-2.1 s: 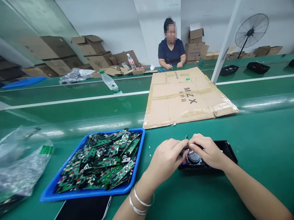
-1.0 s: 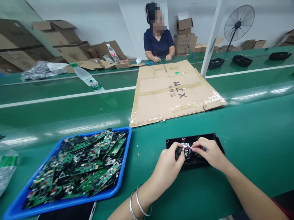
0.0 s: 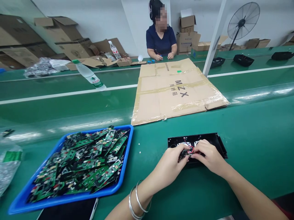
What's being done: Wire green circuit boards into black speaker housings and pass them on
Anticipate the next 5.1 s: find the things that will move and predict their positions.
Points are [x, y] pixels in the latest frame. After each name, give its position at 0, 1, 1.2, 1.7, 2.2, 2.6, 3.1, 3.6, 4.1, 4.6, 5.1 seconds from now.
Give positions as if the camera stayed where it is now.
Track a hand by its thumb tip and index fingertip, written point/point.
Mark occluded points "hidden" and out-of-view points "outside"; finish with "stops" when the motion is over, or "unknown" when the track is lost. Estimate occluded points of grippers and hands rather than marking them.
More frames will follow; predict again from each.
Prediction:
left hand: [188, 155]/[193, 153] [184, 160]/[187, 158] [185, 154]/[185, 151] [186, 151]/[186, 148] [185, 150]/[186, 147] [187, 151]/[187, 148] [187, 153]/[189, 149] [190, 157]/[196, 153] [191, 155]/[195, 147] [191, 157]/[197, 156] [190, 154]/[194, 152]
right hand: [192, 153]/[194, 155] [189, 155]/[185, 148] [199, 141]/[200, 139] [197, 152]/[194, 148] [200, 148]/[196, 148] [195, 154]/[189, 156] [197, 153]/[196, 152] [196, 153]/[193, 155] [196, 155]/[194, 156] [192, 157]/[191, 154] [191, 154]/[190, 151]

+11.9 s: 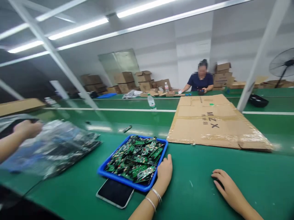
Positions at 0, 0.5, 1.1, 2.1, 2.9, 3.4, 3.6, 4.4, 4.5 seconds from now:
black speaker housing: [201, 92] [201, 92] [201, 92] [201, 92] [201, 92] [201, 92] [201, 92] [198, 120] [197, 122]
green circuit board: hidden hidden [150, 135] [212, 186] [198, 175] [196, 198] [186, 172] [173, 161] [173, 161]
left hand: [166, 163]/[168, 157] [151, 140]/[150, 137] [150, 138]/[150, 134] [208, 185]/[211, 185] [196, 175]/[199, 178] [196, 186]/[198, 189] [184, 170]/[187, 173] [172, 161]/[173, 162] [172, 161]/[173, 162]
right hand: [215, 180]/[211, 177] [215, 179]/[213, 178] [215, 178]/[213, 178] [215, 181]/[211, 169] [199, 185]/[200, 190] [199, 186]/[199, 187] [201, 147]/[198, 147] [199, 124]/[197, 120] [201, 124]/[198, 121]

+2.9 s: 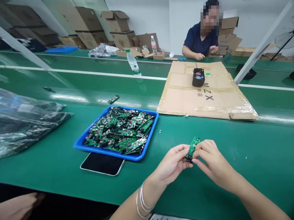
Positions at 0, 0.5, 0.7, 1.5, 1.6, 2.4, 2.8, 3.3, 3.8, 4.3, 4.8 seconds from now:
black speaker housing: [198, 77] [198, 77] [198, 77] [191, 91] [191, 93] [216, 153] [217, 157] stops
green circuit board: [193, 149] [190, 168] [179, 145] [165, 134] [165, 134] [169, 150] [181, 173] [188, 173] [185, 171] [188, 171] [194, 170]
left hand: [192, 149]/[193, 151] [191, 159]/[191, 160] [178, 144]/[180, 146] [163, 135]/[164, 135] [163, 135]/[164, 135] [164, 157]/[163, 152] [177, 180]/[176, 167] [183, 180]/[180, 158] [189, 181]/[183, 165] [193, 183]/[190, 165] [196, 177]/[194, 163]
right hand: [194, 158]/[195, 162] [195, 160]/[193, 159] [196, 121]/[193, 121] [193, 96]/[192, 92] [196, 96]/[193, 93] [216, 158]/[213, 164] [210, 148]/[211, 138] [196, 158]/[192, 158] [196, 172]/[190, 170] [196, 170]/[189, 171] [205, 166]/[201, 161]

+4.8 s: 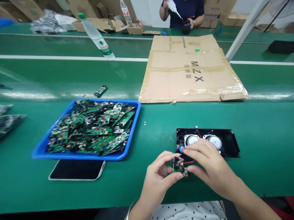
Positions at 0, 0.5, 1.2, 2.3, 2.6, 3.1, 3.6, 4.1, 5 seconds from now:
green circuit board: [180, 166] [201, 161] [198, 151] [198, 149] [198, 149] [199, 153] [195, 152] [196, 147] [201, 144]
left hand: [183, 173]/[180, 157] [202, 165]/[200, 153] [199, 157]/[196, 143] [199, 154]/[198, 143] [197, 155]/[200, 144] [197, 158]/[207, 149] [194, 156]/[196, 146] [196, 153]/[195, 144] [202, 148]/[201, 138]
right hand: [192, 161]/[188, 154] [222, 151]/[212, 146] [210, 148]/[204, 149] [206, 148]/[202, 150] [205, 148]/[202, 151] [204, 148]/[199, 149] [202, 140]/[198, 136] [212, 145]/[209, 146] [209, 149]/[205, 150]

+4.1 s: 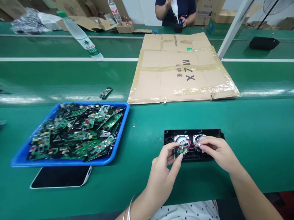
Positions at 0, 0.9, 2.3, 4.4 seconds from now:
black speaker housing: [195, 145] [195, 145] [193, 145] [276, 123]
green circuit board: [181, 150] [187, 145] [186, 149] hidden
black speaker housing: [178, 28] [178, 28] [178, 28] [173, 84]
left hand: [181, 156]/[180, 146] [188, 150]/[187, 139] [187, 154]/[184, 147] [166, 103]/[162, 99]
right hand: [199, 146]/[196, 147] [196, 151]/[192, 151] [199, 158]/[198, 132] [231, 132]/[235, 123]

